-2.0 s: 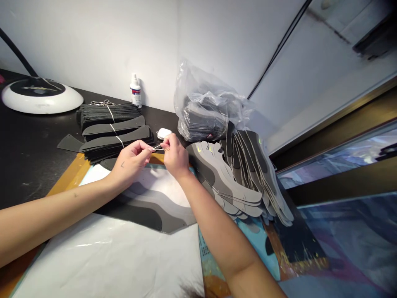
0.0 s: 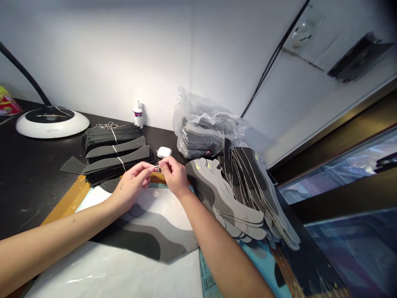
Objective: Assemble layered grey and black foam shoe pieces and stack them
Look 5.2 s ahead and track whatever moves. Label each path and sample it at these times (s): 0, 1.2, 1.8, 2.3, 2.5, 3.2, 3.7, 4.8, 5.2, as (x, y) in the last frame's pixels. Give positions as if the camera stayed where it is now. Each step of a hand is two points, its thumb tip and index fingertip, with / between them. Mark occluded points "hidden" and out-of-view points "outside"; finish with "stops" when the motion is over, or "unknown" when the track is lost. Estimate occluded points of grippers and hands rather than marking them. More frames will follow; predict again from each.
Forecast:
white rubber band: (157, 168) (158, 167) (162, 161) (172, 164) (170, 164) (158, 172) (160, 168) (155, 168) (156, 169)
left hand: (156, 167)/(154, 171) (154, 168)/(152, 169) (145, 164)/(143, 163) (167, 183)/(164, 181) (157, 170)/(155, 169) (153, 166)/(148, 168) (160, 170)/(158, 171) (158, 171)/(153, 165) (155, 167)/(154, 164)
right hand: (159, 162)/(160, 169) (165, 158)/(165, 169) (177, 159)/(176, 155) (176, 153)/(180, 144) (174, 157)/(177, 142) (147, 179)/(151, 153) (153, 173)/(152, 152) (156, 172)/(152, 163) (158, 165)/(161, 158)

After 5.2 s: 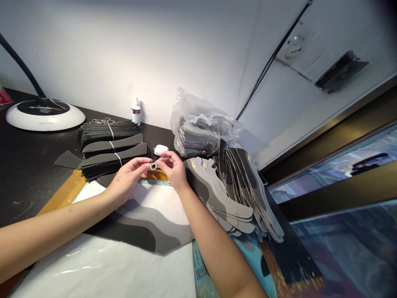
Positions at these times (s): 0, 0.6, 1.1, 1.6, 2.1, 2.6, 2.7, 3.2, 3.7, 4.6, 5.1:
white rubber band: (153, 166) (157, 165) (152, 168) (155, 166) (161, 162) (155, 167) (155, 167) (146, 164) (150, 164) stops
left hand: (153, 164)/(151, 162) (158, 168)/(154, 169) (161, 171)/(157, 171) (160, 171)/(158, 169) (155, 171)/(151, 173) (138, 165)/(138, 165) (141, 165)/(141, 168) (146, 158)/(148, 153) (157, 167)/(154, 155) (152, 162)/(152, 161) (149, 160)/(147, 159)
right hand: (155, 162)/(159, 156) (157, 160)/(158, 157) (155, 162)/(153, 161) (156, 161)/(155, 158) (175, 151)/(178, 150) (172, 155)/(174, 151) (170, 154)/(169, 152) (159, 158)/(160, 152) (149, 165)/(156, 159) (152, 162)/(154, 161) (153, 161)/(157, 160)

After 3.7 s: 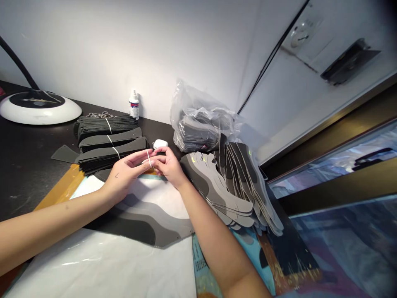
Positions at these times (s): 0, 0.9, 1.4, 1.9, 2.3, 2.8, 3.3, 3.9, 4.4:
white rubber band: (149, 159) (150, 157) (152, 158) (157, 159) (155, 159) (151, 159) (149, 156) (148, 153) (145, 155)
left hand: (156, 161)/(153, 150) (151, 157)/(151, 156) (148, 154)/(146, 154) (154, 160)/(152, 160) (159, 164)/(155, 168) (156, 158)/(152, 163) (152, 156)/(148, 161) (150, 155)/(149, 156) (155, 160)/(154, 162)
right hand: (148, 160)/(155, 154) (151, 157)/(153, 156) (152, 155)/(156, 154) (157, 149)/(161, 151) (156, 153)/(158, 151) (154, 156)/(161, 153) (148, 161)/(150, 166) (151, 157)/(146, 156) (148, 163)/(141, 156)

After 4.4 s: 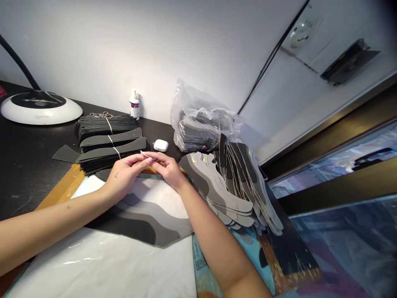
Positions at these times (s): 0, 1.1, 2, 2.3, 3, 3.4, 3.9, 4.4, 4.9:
white rubber band: (145, 155) (154, 160) (156, 158) (151, 158) (149, 159) (151, 159) (151, 160) (155, 157) (156, 158)
left hand: (155, 160)/(154, 161) (155, 160)/(153, 168) (156, 159)/(155, 153) (155, 159)/(155, 154) (156, 162)/(155, 163) (156, 160)/(155, 164) (155, 158)/(153, 159) stops
right hand: (148, 163)/(142, 155) (151, 156)/(158, 155) (156, 154)/(158, 153) (149, 159)/(152, 153) (151, 163)/(148, 149) (151, 163)/(148, 151) (153, 157)/(158, 147) (162, 151)/(168, 146) (159, 152)/(162, 150)

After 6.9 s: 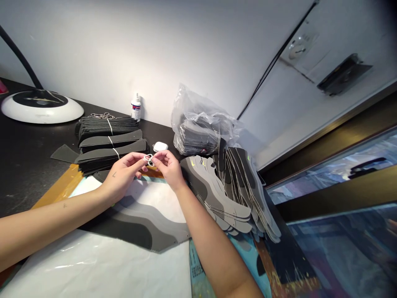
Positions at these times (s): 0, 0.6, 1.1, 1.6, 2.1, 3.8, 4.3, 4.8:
white rubber band: (149, 159) (148, 157) (158, 157) (156, 157) (153, 164) (172, 150) (162, 159) (170, 156)
stack of grey and black wavy shoe panels: (138, 225) (138, 225) (138, 225) (138, 225) (138, 225) hidden (130, 137) (157, 130)
left hand: (151, 159)/(149, 159) (149, 158)/(147, 159) (149, 156)/(144, 163) (141, 151)/(137, 160) (153, 160)/(151, 166) unknown
right hand: (151, 158)/(154, 158) (149, 160)/(149, 160) (173, 150)/(173, 156) (173, 153)/(167, 152) (147, 165)/(145, 157) (169, 147)/(167, 142) (142, 167)/(141, 164) (155, 156)/(157, 153)

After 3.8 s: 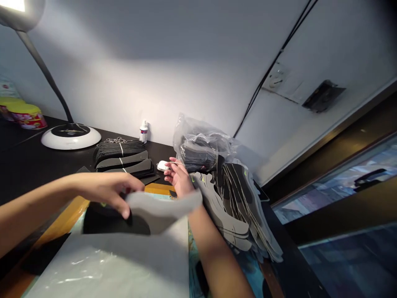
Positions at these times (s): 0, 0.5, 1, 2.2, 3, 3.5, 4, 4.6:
white rubber band: (174, 169) (164, 177) (172, 174) (172, 176) (171, 178) hidden hidden hidden
stack of grey and black wavy shoe panels: hidden (139, 160) (161, 152) (160, 162) (168, 152) (172, 163) (174, 170) (170, 168)
right hand: (171, 166)/(170, 162) (147, 184)/(147, 182) (159, 174)/(161, 171) (155, 177)/(156, 176) (154, 179)/(154, 176) (159, 175)/(160, 171) (172, 168)/(175, 165) (165, 171)/(169, 171)

